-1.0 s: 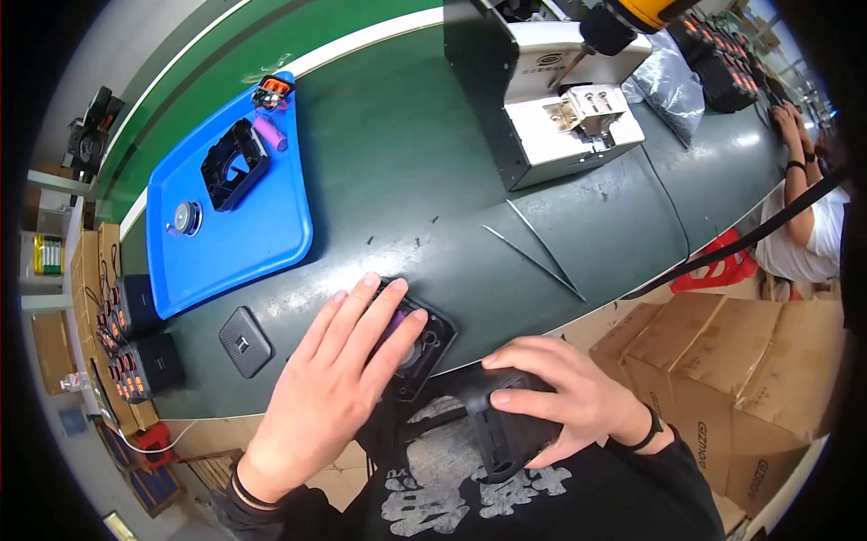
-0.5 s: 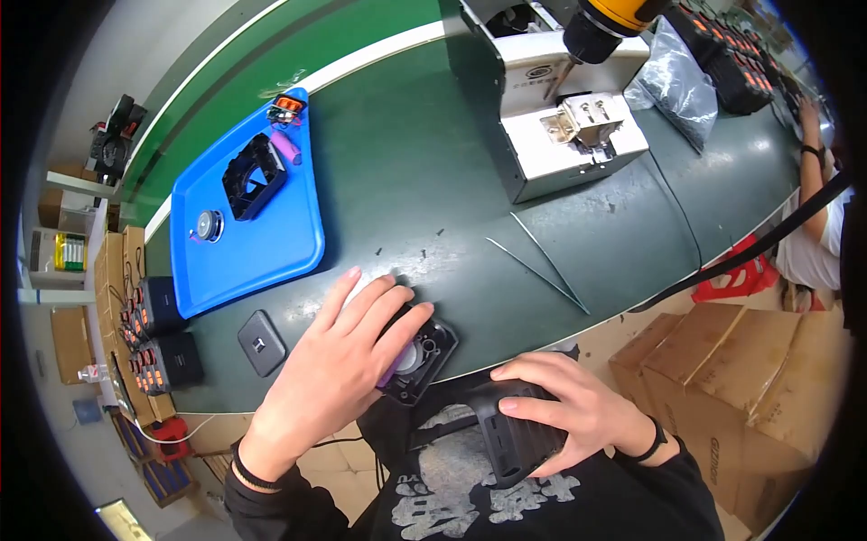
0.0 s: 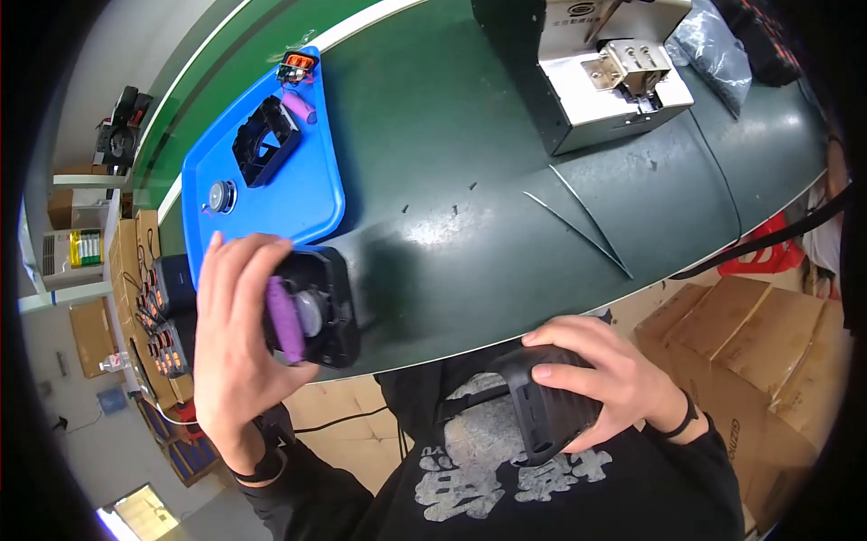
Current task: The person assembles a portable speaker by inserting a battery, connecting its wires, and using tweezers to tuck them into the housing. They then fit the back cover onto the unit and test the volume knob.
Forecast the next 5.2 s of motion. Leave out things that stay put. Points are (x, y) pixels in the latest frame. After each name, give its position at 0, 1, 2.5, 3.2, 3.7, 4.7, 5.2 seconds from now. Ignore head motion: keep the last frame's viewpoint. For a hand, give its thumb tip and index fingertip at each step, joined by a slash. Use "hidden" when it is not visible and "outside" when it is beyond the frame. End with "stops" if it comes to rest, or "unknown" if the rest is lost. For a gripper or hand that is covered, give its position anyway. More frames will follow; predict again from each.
black speaker driver panel with purple battery: (312, 308) (442, 332) hidden hidden hidden hidden hidden
black speaker housing with orange knob and buttons: (553, 403) (557, 359) (369, 339) (365, 339) (368, 337) (368, 336) (372, 331)
left hand: (297, 342)/(285, 247) (417, 361)/(416, 279) (367, 387)/(321, 345) (360, 385)/(330, 362) (359, 382)/(328, 361) (359, 379)/(330, 357) (361, 382)/(324, 348)
right hand: (551, 447)/(529, 372) (537, 411)/(544, 321) (429, 381)/(355, 307) (424, 376)/(355, 305) (433, 378)/(365, 294) (433, 366)/(361, 299) (442, 355)/(367, 296)

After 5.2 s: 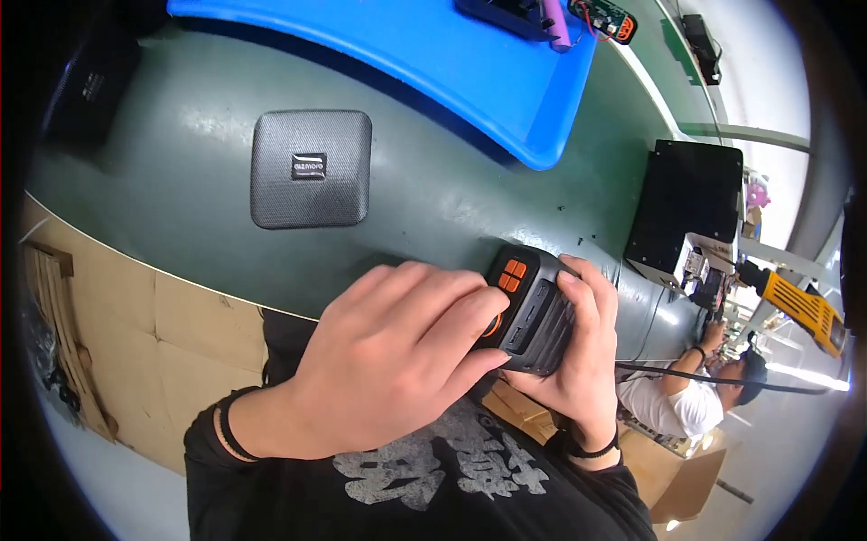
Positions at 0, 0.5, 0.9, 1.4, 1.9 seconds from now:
black speaker housing with orange knob and buttons: (531, 308) (535, 308) (534, 309) (541, 310) (629, 351)
left hand: (477, 359)/(491, 304) (457, 379)/(471, 338) (468, 400)/(491, 361) (471, 405)/(483, 371) (505, 402)/(541, 320)
right hand: (515, 349)/(556, 275) (533, 345)/(567, 258) (530, 351)/(565, 258) (533, 351)/(579, 258) (661, 417)/(598, 295)

